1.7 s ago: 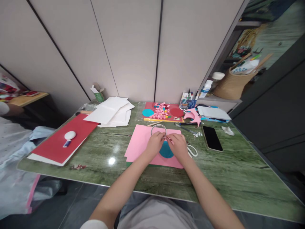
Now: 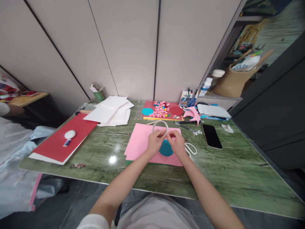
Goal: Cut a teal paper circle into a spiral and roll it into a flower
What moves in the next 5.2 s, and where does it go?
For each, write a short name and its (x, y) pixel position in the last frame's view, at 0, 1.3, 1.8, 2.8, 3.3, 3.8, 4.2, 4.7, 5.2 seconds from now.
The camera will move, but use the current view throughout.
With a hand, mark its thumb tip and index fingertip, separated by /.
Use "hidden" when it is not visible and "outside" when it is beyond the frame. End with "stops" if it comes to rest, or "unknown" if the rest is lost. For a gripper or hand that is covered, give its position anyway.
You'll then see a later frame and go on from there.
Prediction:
white tape roll: (161, 128) (162, 130) (165, 130) (149, 128) (146, 129) stops
small white tape piece: hidden hidden hidden (179, 127) (168, 143) (169, 139) (167, 145) (169, 147) (172, 149)
left hand: (167, 135)/(166, 131) (167, 135)/(165, 129) (169, 136)/(167, 130) (152, 133)/(155, 129) (156, 155)/(164, 151) (160, 160)/(164, 151) stops
right hand: (168, 135)/(168, 136) (169, 134)/(168, 134) (172, 133)/(170, 134) (181, 128)/(181, 129) (177, 142)/(171, 143) (179, 141)/(172, 140) (177, 145)/(170, 147) (178, 148)/(176, 141) (174, 153)/(170, 148)

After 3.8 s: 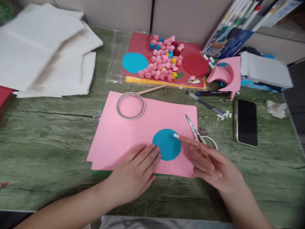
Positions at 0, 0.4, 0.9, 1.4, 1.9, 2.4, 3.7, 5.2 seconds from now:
small white tape piece: (176, 135) (170, 146) (174, 151) (178, 156) (167, 144) stops
left hand: (154, 176)/(162, 157) (155, 174)/(164, 157) (154, 172)/(164, 156) (154, 172)/(163, 156) (154, 173)/(162, 156) (154, 173)/(163, 157) (160, 177)/(168, 160) (162, 174)/(169, 159)
right hand: (198, 147)/(181, 139) (192, 156)/(174, 148) (194, 161)/(191, 143) (182, 167)/(176, 154) (182, 154)/(170, 147) (185, 154)/(170, 147) stops

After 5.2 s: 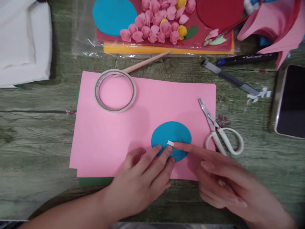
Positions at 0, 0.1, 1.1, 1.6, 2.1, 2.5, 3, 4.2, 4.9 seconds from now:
spiral-cut teal paper circle: (172, 141) (172, 141) (171, 140) (172, 140) (171, 140) (171, 140) (171, 140) (172, 141) (173, 147)
left hand: (165, 181)/(173, 162) (165, 182)/(173, 161) (165, 180)/(174, 161) (164, 179)/(174, 161) (165, 178)/(173, 161) (168, 180)/(172, 161) (172, 183)/(171, 161) (194, 206)/(185, 171) (167, 182)/(171, 159)
right hand: (199, 161)/(174, 147) (200, 161)/(175, 146) (199, 162)/(174, 148) (199, 163)/(174, 148) (199, 162)/(175, 147) (200, 164)/(175, 150) (203, 171)/(176, 154) (226, 165)/(193, 137) (182, 165)/(172, 147)

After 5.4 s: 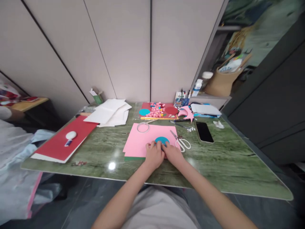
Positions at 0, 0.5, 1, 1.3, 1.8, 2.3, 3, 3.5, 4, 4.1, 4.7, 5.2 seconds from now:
left hand: (161, 150)/(162, 145) (159, 149)/(161, 145) (156, 148)/(158, 138) (156, 147)/(158, 137) (156, 146)/(158, 138) (155, 147)/(159, 142) (163, 138)/(161, 137) (163, 138)/(163, 137) (167, 137)/(166, 135) (167, 135)/(166, 133) stops
right hand: (165, 149)/(162, 145) (163, 148)/(159, 144) (168, 147)/(163, 145) (168, 146)/(163, 144) (166, 148)/(161, 145) (167, 147)/(161, 144) (166, 146)/(162, 146) (169, 143)/(165, 142) (170, 138)/(168, 138) (168, 137)/(166, 137) (166, 136)/(167, 136) (168, 135)/(167, 133)

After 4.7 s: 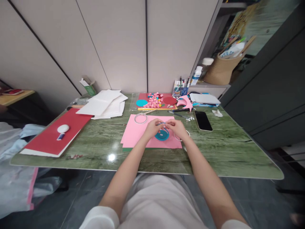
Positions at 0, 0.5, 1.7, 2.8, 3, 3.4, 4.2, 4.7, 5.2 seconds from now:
right hand: (166, 125)/(166, 125) (167, 123)/(167, 122) (168, 122)/(166, 121) stops

